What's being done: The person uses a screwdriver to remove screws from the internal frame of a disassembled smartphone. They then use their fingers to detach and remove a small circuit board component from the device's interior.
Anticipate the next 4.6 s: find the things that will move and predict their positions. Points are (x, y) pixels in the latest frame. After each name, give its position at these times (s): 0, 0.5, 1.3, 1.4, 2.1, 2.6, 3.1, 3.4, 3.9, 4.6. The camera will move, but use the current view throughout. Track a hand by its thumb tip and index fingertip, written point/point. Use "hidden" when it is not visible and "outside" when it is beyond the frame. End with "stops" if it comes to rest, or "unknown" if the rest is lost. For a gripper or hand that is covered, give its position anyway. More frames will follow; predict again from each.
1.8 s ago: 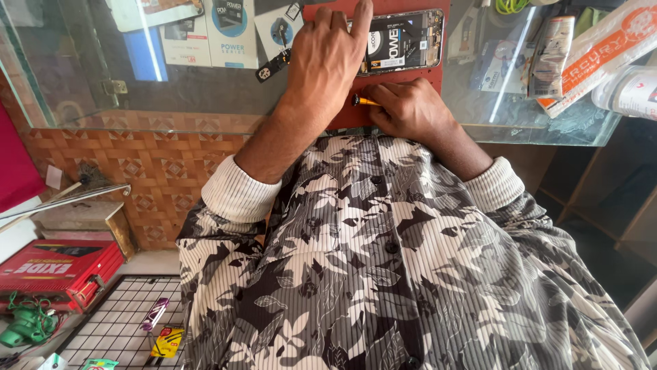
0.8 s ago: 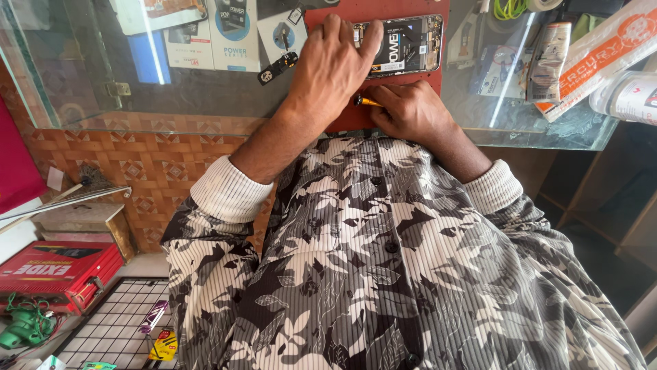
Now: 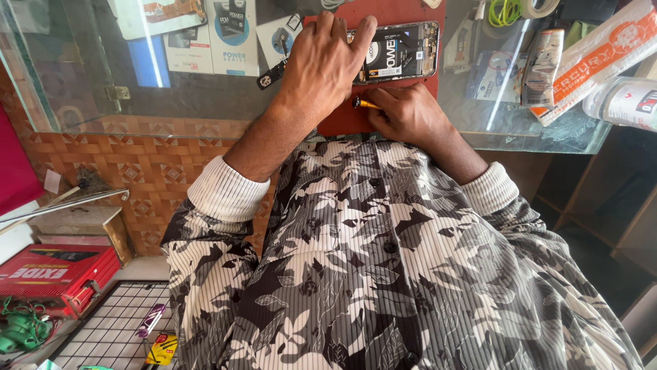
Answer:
orange precision screwdriver: (368, 103) (368, 101) (415, 82) (413, 87) (401, 102) (412, 93) (403, 88) (400, 89) (401, 88) (432, 80)
left hand: (340, 53)/(362, 15) (339, 63)/(352, 20) (259, 46)/(257, 40) (258, 45)/(256, 37) outside (308, 61)/(298, 50) (307, 80)/(307, 72) (289, 55)/(294, 44) (281, 34)/(271, 39) (296, 44)/(291, 43)
right hand: (373, 109)/(366, 97) (373, 110)/(371, 95) (417, 87)/(421, 80) (412, 93)/(428, 77) (397, 107)/(405, 101) (403, 96)/(434, 95) (399, 96)/(422, 74) (396, 97)/(418, 74) (396, 97)/(420, 70) (425, 97)/(420, 68)

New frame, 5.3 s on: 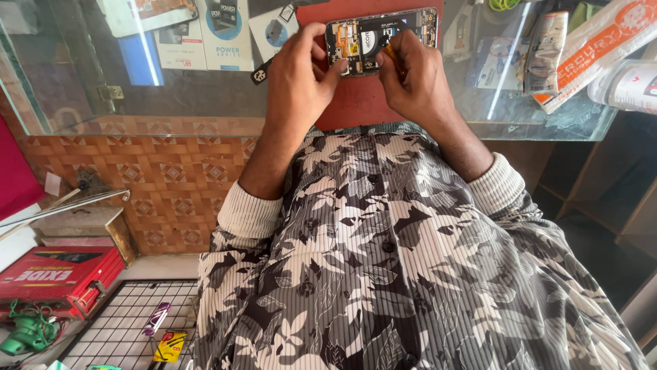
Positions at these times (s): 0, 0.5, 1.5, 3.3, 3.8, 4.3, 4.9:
orange precision screwdriver: (389, 51) (389, 71) (367, 38) (379, 17) (388, 20) (396, 23) (393, 30)
opened smartphone: (381, 41) (382, 42) (353, 45) (372, 50) (374, 54) (373, 51) (370, 47)
left hand: (344, 62)/(323, 31) (354, 66)/(318, 25) (354, 65)/(323, 20) (357, 44)/(351, 35) (351, 41)/(351, 46) (352, 35)/(348, 44) (362, 59)/(362, 57)
right hand: (382, 56)/(397, 62) (380, 74)/(391, 76) (366, 49)/(364, 39) (374, 27)/(379, 20) (369, 29)/(372, 21) (380, 31)/(388, 29) (383, 53)/(385, 49)

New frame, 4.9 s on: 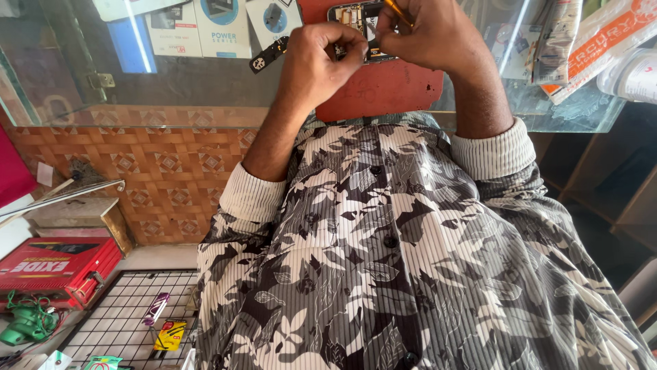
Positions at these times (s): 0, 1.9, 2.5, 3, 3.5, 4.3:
orange precision screwdriver: (398, 12) hidden hidden hidden (389, 43) (380, 56)
opened smartphone: (374, 31) (387, 30) (367, 36) (363, 36) (387, 22) (395, 26)
left hand: (365, 43)/(364, 42) (345, 26)/outside (345, 30)/(340, 6) (348, 34)/(340, 17) (365, 46)/(359, 10) (360, 43)/(358, 5)
right hand: (387, 37)/(389, 32) outside (374, 11)/outside (368, 10)/outside (388, 46)/(388, 40) (377, 58)/(371, 38)

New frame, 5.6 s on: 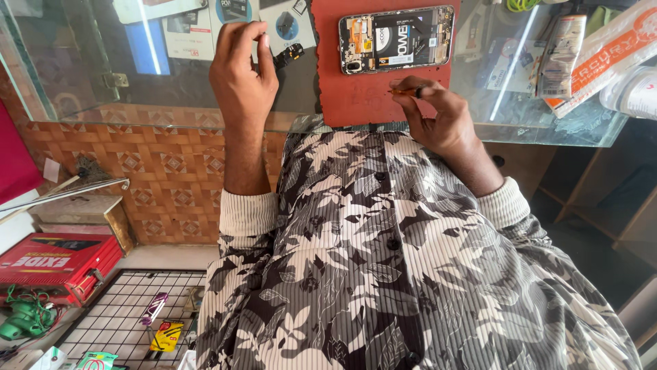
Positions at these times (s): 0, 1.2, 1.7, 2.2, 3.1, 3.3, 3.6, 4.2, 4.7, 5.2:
orange precision screwdriver: (406, 91) (411, 89) (407, 89) (410, 90) (405, 112) (402, 111) (383, 50) (367, 16) (364, 0) outside
left hand: (263, 36)/(263, 26) (313, 29)/(317, 24) (313, 26)/(308, 28) (330, 50)/(321, 42) (369, 103)/(352, 83) (365, 100)/(352, 83) (349, 61)/(336, 37) (339, 55)/(334, 10) (338, 41)/outside (340, 43)/outside
right hand: (400, 96)/(423, 81) (405, 91)/(427, 80) (401, 93)/(422, 80) (400, 96)/(426, 84) (391, 114)/(429, 113) (386, 110)/(410, 108) (377, 54)/(396, 43) (374, 25)/(388, 4) (372, 9)/outside (370, 9)/outside

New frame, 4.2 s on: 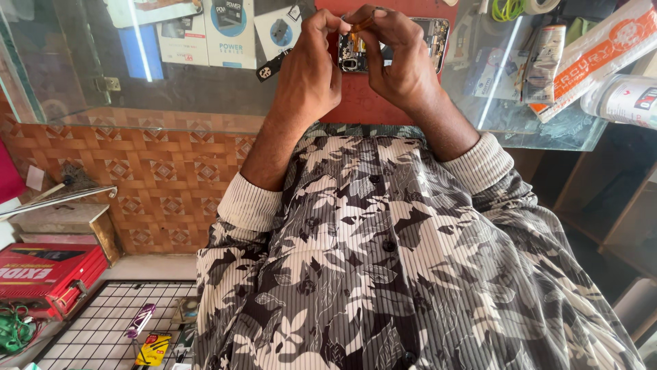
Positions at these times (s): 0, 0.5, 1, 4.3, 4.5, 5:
orange precision screwdriver: (361, 24) (358, 8) (357, 4) hidden (433, 20) (444, 37)
left hand: (333, 60)/(329, 17) (332, 47)/outside (334, 49)/(331, 5) (358, 60)/(334, 9) (364, 58)/(335, 1) (364, 57)/(348, 4)
right hand: (368, 33)/(382, 13) (365, 17)/outside (364, 17)/outside (415, 11)/outside (425, 26)/outside (422, 48)/(474, 31)

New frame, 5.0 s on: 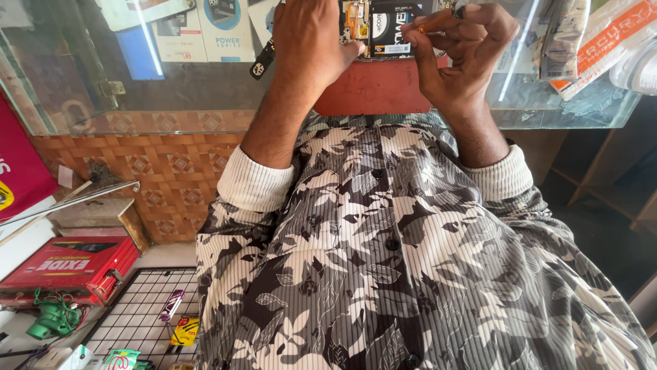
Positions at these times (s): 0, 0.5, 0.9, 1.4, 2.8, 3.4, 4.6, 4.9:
orange precision screwdriver: (435, 20) (429, 24) (396, 73) (390, 80) (401, 92) (380, 66) (367, 44) (363, 46)
right hand: (414, 33)/(467, 11) (411, 37)/(457, 16) (388, 77)/(413, 63) (384, 85)/(403, 76) (388, 97)/(433, 94) (376, 77)/(395, 69) (353, 54)/(375, 37) (351, 56)/(371, 36)

